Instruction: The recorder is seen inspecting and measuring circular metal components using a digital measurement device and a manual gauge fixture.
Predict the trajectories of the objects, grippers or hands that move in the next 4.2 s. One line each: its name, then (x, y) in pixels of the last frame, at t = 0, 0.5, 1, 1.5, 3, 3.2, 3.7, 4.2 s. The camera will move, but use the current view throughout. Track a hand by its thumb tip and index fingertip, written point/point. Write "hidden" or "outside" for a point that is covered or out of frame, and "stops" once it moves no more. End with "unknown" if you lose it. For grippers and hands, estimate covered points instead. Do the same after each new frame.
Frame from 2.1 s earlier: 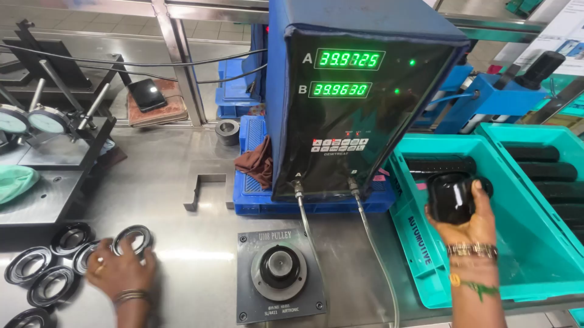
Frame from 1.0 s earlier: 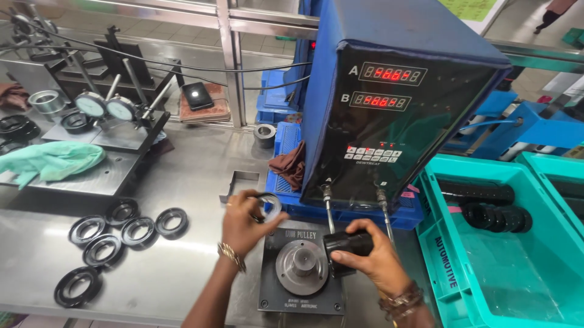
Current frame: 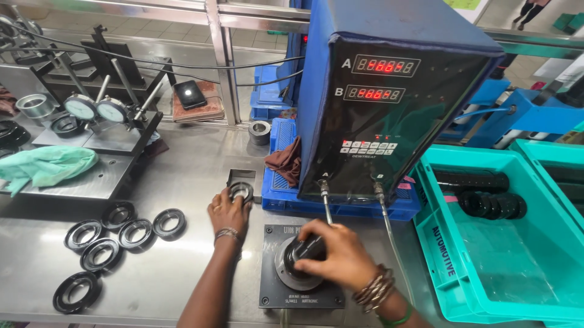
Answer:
black metal ring: (240, 192) (181, 227) (169, 221) stops
black metal ring: hidden (302, 255) (305, 258) (300, 238) (198, 232) (188, 229) stops
black metal ring: hidden hidden hidden hidden (303, 258) (303, 258) (304, 259) (283, 216)
black metal ring: (308, 252) (389, 246) (383, 254) (351, 243) (370, 244) (365, 245) (369, 244) (322, 247)
left hand: (251, 204)/(243, 197) (190, 241)/(176, 239) (315, 282)/(306, 239) (318, 259)/(292, 246) (212, 239)/(190, 239) (210, 237)/(195, 230) (313, 288)/(307, 242) (298, 231)/(267, 227)
right hand: (299, 265)/(304, 240) (383, 242)/(389, 228) (380, 248)/(386, 235) (339, 248)/(348, 230) (362, 244)/(368, 229) (360, 243)/(366, 228) (364, 244)/(370, 229) (315, 262)/(322, 236)

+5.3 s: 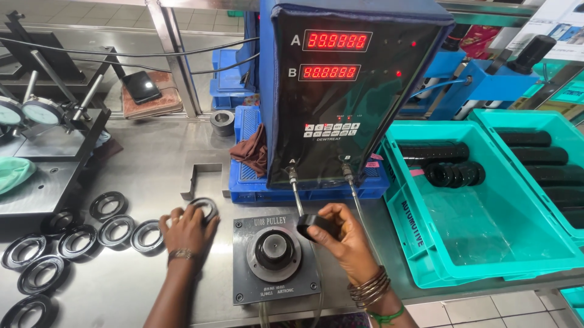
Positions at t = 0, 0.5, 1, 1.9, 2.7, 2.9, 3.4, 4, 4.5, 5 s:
black metal ring: (203, 210) (109, 263) stops
black metal ring: (275, 249) (275, 249) (278, 252) (211, 199) (211, 192) (212, 202) (171, 237) (70, 262) stops
black metal ring: (318, 228) (329, 225) (337, 221) (273, 248) (273, 248) (273, 248) (273, 248) (279, 254) (211, 204) (209, 195)
black metal ring: hidden hidden hidden hidden (459, 176) (461, 178) (477, 176) (360, 224) (286, 238) (275, 236)
left hand: (219, 218)/(204, 214) (214, 233)/(196, 222) (297, 278)/(285, 232) (229, 209)/(216, 205) (219, 205)/(207, 206) (219, 216)/(205, 219) (186, 248)/(161, 248) (298, 275)/(281, 230) (230, 206)/(208, 214) (228, 205)/(215, 199)
right hand: (311, 230)/(319, 216) (322, 221)/(336, 216) (329, 220)/(343, 216) (420, 152)/(424, 154) (480, 187)/(453, 182) (485, 187)/(463, 186) (511, 170)/(500, 168) (358, 221)/(364, 203) (273, 264)/(271, 244) (270, 266)/(256, 263)

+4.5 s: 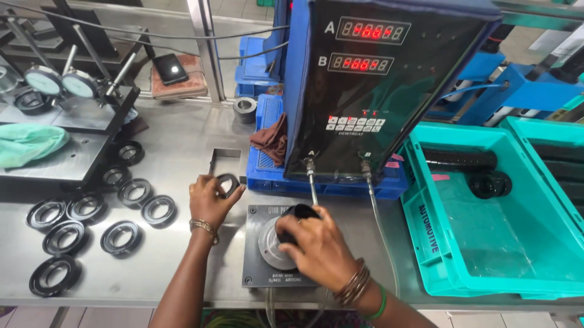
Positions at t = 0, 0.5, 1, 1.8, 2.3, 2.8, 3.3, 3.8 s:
black metal ring: (225, 186) (224, 177) (205, 196) (126, 213) stops
black metal ring: hidden hidden (284, 234) (288, 237) (286, 237) (233, 194) (228, 188) (224, 168)
black metal ring: (297, 225) (288, 223) (318, 222) (343, 212) (344, 219) (292, 229) (282, 231) (326, 214)
left hand: (243, 190)/(221, 196) (240, 189)/(228, 182) (226, 203)/(207, 195) (311, 268)/(295, 216) (302, 262)/(289, 218) (251, 203)/(228, 202) (245, 200)/(230, 194) (227, 181)/(225, 171)
right hand: (282, 249)/(282, 230) (279, 251)/(266, 247) (298, 233)/(303, 219) (340, 209)/(341, 199) (338, 216)/(340, 205) (281, 253)/(271, 240) (269, 258)/(262, 241) (316, 228)/(323, 206)

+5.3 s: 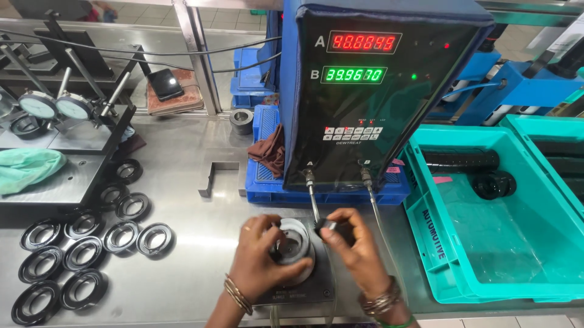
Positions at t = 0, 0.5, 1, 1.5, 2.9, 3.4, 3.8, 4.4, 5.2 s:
black metal ring: (288, 244) (219, 207) (219, 181) (180, 217) (130, 227) stops
black metal ring: (335, 230) (280, 252) (282, 248) (282, 248) (279, 246) (238, 208) (176, 221) (161, 219) (161, 219)
black metal ring: hidden hidden hidden hidden (545, 171) (348, 204) (281, 230) (320, 225) (338, 238)
left hand: (306, 263)/(280, 244) (235, 214)/(214, 214) (228, 196)/(220, 188) (193, 229)/(171, 225) (296, 274)/(287, 226) (256, 219)/(226, 219) (202, 225)/(187, 216) (313, 261)/(286, 213) (297, 277)/(288, 224)
right hand: (325, 233)/(329, 220) (265, 267)/(270, 246) (499, 161)/(482, 158) (512, 177)/(485, 178) (581, 157)/(583, 164) (345, 208)/(355, 188) (272, 270)/(260, 248) (310, 233)/(316, 214) (332, 243)/(340, 224)

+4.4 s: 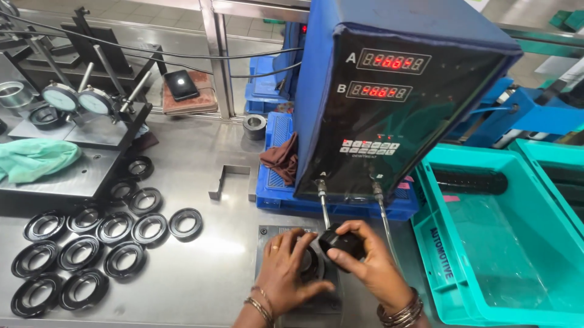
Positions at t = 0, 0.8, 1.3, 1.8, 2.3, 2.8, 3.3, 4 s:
black metal ring: (303, 262) (304, 269) (305, 268) (240, 232) (240, 218) (233, 194) (214, 233) (174, 253)
black metal ring: (342, 246) (360, 261) (351, 256) (302, 256) (291, 264) (345, 252) (359, 248) (361, 249)
left hand: (332, 282)/(307, 231) (314, 297)/(306, 241) (318, 289)/(304, 246) (255, 240)/(235, 237) (253, 229)/(244, 221) (237, 207)/(237, 196) (224, 244)/(208, 233) (321, 294)/(300, 241)
right hand: (332, 254)/(338, 234) (355, 266)/(362, 246) (348, 257)/(351, 241) (298, 283)/(280, 272) (286, 294)/(276, 285) (337, 265)/(341, 245) (353, 256)/(362, 240) (352, 253)/(362, 240)

